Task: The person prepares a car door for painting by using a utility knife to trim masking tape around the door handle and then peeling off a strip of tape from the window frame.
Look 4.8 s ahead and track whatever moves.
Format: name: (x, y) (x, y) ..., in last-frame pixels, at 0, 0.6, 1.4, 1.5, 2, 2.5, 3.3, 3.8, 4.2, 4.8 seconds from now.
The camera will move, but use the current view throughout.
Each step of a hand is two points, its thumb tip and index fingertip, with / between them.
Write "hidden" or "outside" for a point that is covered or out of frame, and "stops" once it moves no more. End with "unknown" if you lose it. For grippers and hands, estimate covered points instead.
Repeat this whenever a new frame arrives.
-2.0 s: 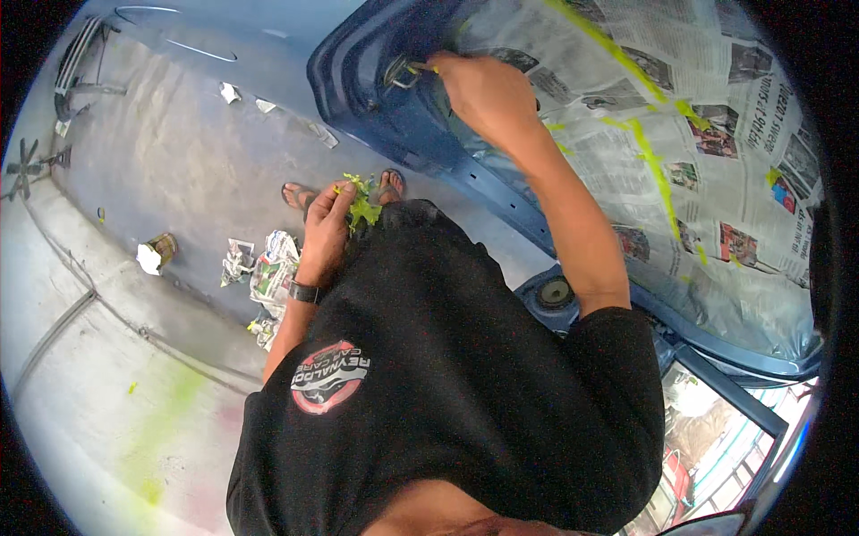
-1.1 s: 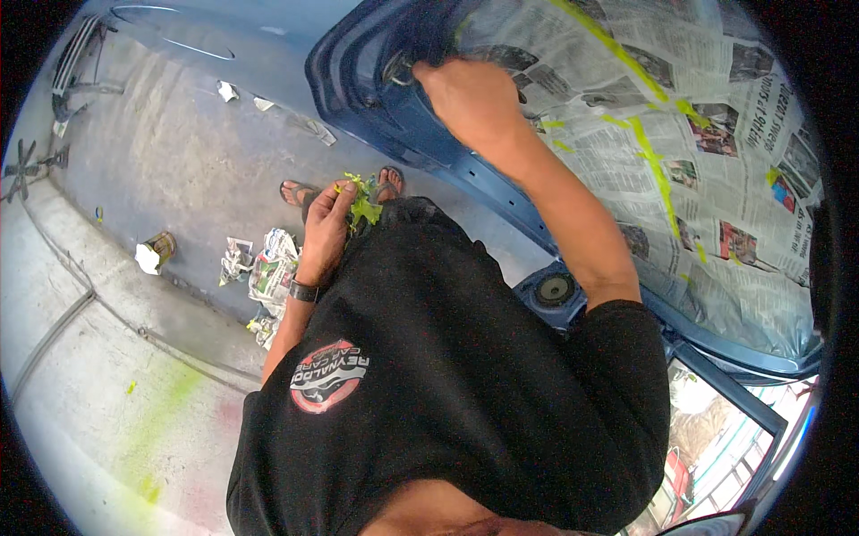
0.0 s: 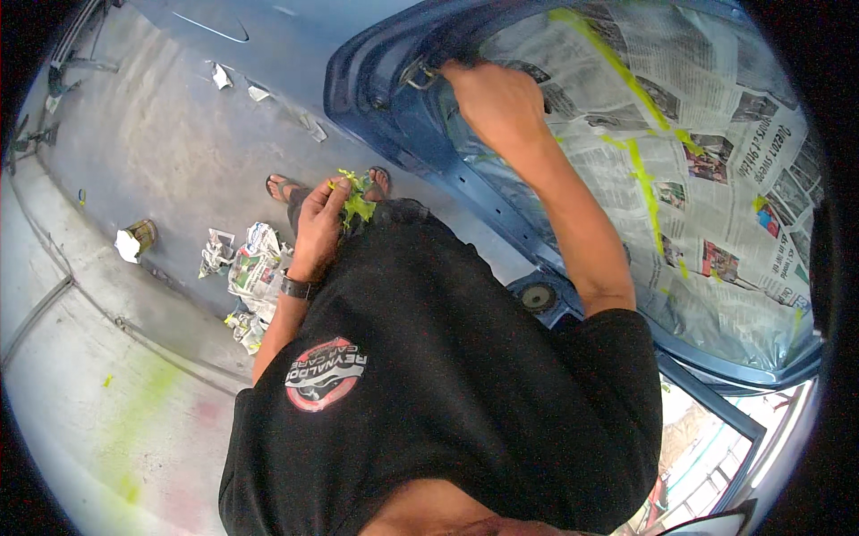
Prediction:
yellow utility knife: hidden hidden hidden hidden hidden (460, 86) (428, 107) (417, 90) stops
crumpled wad of green masking tape: (354, 200) (351, 198) (363, 199) (363, 198) (359, 195) (350, 198) (335, 214) (272, 218) (243, 209) (244, 209)
small paint-covered scrap of green tape: (431, 71) (436, 72) (432, 73) (434, 73) (436, 74) (423, 72) (407, 81) (402, 72) stops
left hand: (344, 180)/(355, 184) (339, 181)/(351, 184) (349, 180)/(360, 183) (351, 179)/(362, 182) (349, 176)/(361, 181) (339, 178)/(351, 183) (325, 195)/(334, 200) (269, 195)/(275, 208) (236, 188)/(243, 201) (239, 186)/(247, 196)
right hand: (462, 83)/(451, 72) (464, 79)/(454, 70) (447, 85)/(445, 80) (448, 85)/(444, 79) (449, 77)/(440, 69) (458, 101)/(434, 75) (403, 94)/(412, 95) (400, 74)/(404, 76) (404, 67)/(411, 67) (407, 76)/(413, 72)

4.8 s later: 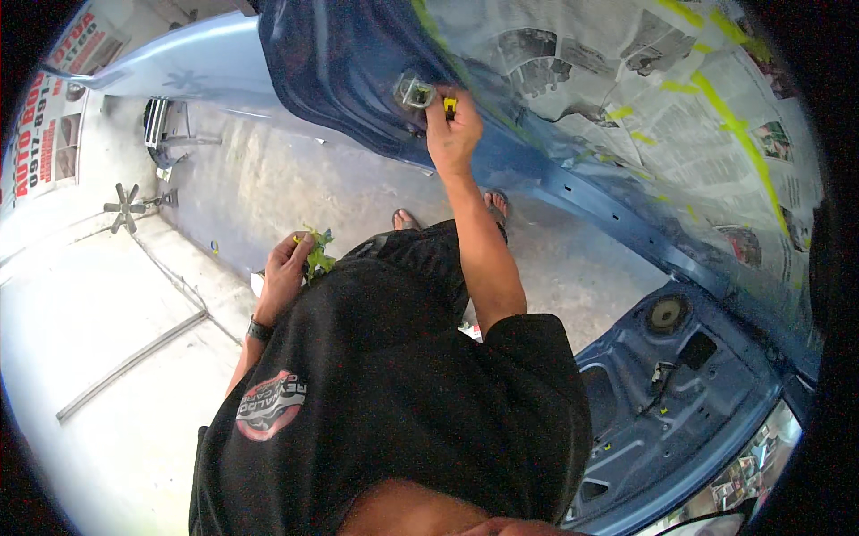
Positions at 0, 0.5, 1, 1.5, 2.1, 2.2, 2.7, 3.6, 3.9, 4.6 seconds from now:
yellow utility knife: (450, 106) (446, 108) (446, 109) (452, 100) (477, 134) (469, 161) (457, 212) (485, 146) (464, 114) (490, 123)
crumpled wad of green masking tape: (318, 255) (317, 253) (314, 251) (317, 247) (346, 244) (362, 236) (416, 232) (368, 239) (357, 245) (380, 258)
small paint-covered scrap of green tape: (421, 95) (422, 97) (423, 97) (427, 87) (445, 123) (434, 155) hidden hidden hidden hidden
left hand: (308, 236)/(320, 243) (308, 234)/(320, 242) (304, 230)/(315, 239) (306, 230)/(319, 237) (335, 224)/(351, 231) (347, 218)/(364, 222) (405, 210)/(413, 201) (365, 234)/(362, 218) (341, 233)/(351, 230) (360, 245)/(374, 242)
right hand: (430, 97)/(435, 91) (418, 97)/(425, 91) (426, 98)/(433, 95) (438, 86)/(438, 83) (447, 128)/(455, 117) (439, 157)/(448, 149) (431, 220)/(445, 219) (456, 147)/(464, 136) (470, 116)/(442, 83) (460, 113)/(458, 99)

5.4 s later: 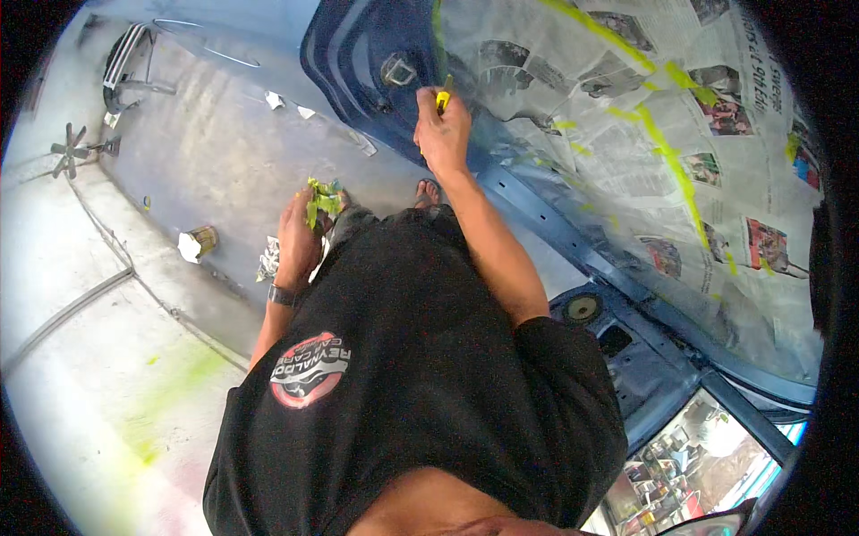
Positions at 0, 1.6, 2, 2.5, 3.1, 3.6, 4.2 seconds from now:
yellow utility knife: (443, 99) (276, 272) (247, 323) (260, 334) (263, 261) (242, 327) (260, 319)
crumpled wad of green masking tape: (323, 201) (260, 305) (246, 333) (242, 333) (254, 273) (252, 333) (263, 339)
left hand: (322, 200)/(322, 191) (243, 334)/(248, 310) (235, 338)/(243, 318) (221, 346)/(222, 314) (222, 350)/(237, 314) (232, 339)/(253, 312) (219, 349)/(233, 319)
right hand: (416, 91)/(416, 101) (262, 283)/(265, 279) (243, 332)/(237, 324) (252, 337)/(232, 316) (259, 264)/(258, 255) (242, 333)/(231, 324) (256, 335)/(250, 322)

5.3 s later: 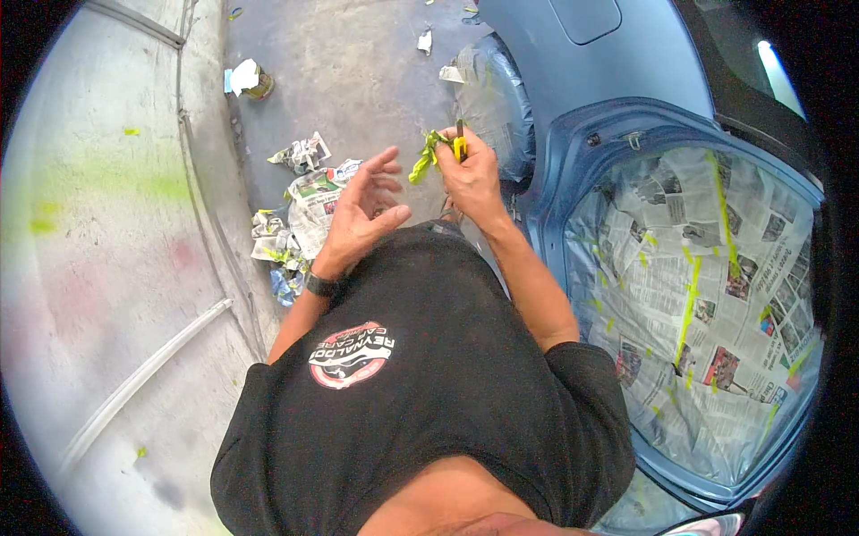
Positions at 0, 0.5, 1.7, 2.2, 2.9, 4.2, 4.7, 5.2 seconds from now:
yellow utility knife: (459, 145) (436, 167) (457, 185) (461, 205) (452, 198) (494, 210) (517, 262) (413, 317)
crumpled wad of green masking tape: (427, 154) (402, 165) (370, 185) (274, 217) hidden hidden hidden (323, 356)
left hand: (411, 214)/(396, 154) (387, 154)/(398, 146) (342, 177)/(354, 158) (239, 215)/(269, 211) (257, 235)/(253, 230) (399, 166)/(400, 161) (411, 160)/(409, 158) (508, 150)/(498, 159)
right hand: (436, 146)/(435, 146) (402, 169)/(400, 162) (430, 185)/(425, 191) (433, 203)/(434, 215) (437, 197)/(440, 207) (483, 202)/(479, 218) (525, 242)/(509, 246) (428, 310)/(419, 306)

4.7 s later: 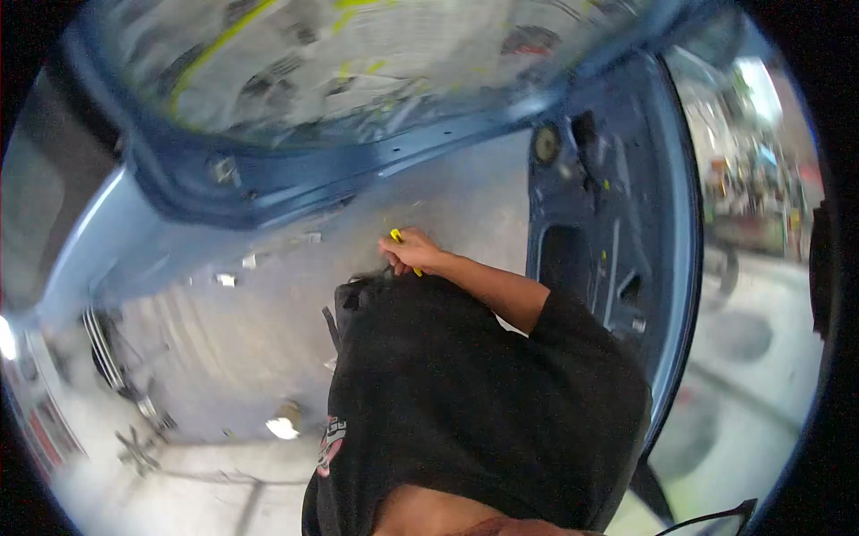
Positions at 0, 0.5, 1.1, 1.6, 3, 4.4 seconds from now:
yellow utility knife: (401, 244) (475, 318) (584, 489) (632, 489) outside (544, 468)
blue rear car door: (624, 214) (624, 214) (624, 214) (634, 360) (465, 155) (425, 39)
left hand: (328, 341)/(328, 335) (294, 271)/(307, 266) (279, 296)/(281, 296) (348, 313)/(347, 311) (347, 449)/(261, 414) (311, 266)/(292, 234)
right hand: (378, 242)/(386, 255) (468, 304)/(465, 311) (594, 491)/(586, 476) (640, 493)/(644, 472) outside (548, 458)/(539, 453)

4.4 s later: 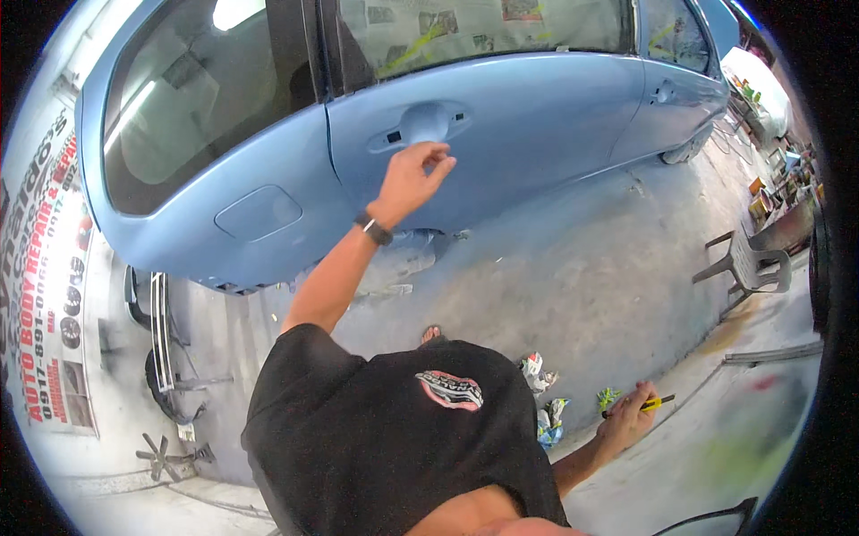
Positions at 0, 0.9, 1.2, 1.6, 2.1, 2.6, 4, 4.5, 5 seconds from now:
yellow utility knife: (646, 405) (671, 361) (677, 328) (660, 343) (700, 297) (730, 254) (697, 228) (641, 143) (630, 135)
blue front car door: (675, 94) (675, 94) (675, 94) (675, 94) (701, 75) (721, 103) (729, 175) stops
left hand: (444, 158)/(434, 143) (482, 317)/(478, 316) (576, 276)/(563, 283) (665, 144)/(655, 131) (656, 85)/(639, 64) (702, 137)/(690, 107) (697, 196)/(690, 193) (644, 150)/(644, 157) (637, 138)/(638, 149)
right hand: (647, 387)/(636, 388) (665, 347)/(658, 353) (673, 314)/(664, 321) (656, 334)/(650, 337) (658, 346)/(653, 351) (728, 252)/(727, 260) (695, 220)/(687, 229) (664, 95)/(653, 96) outside

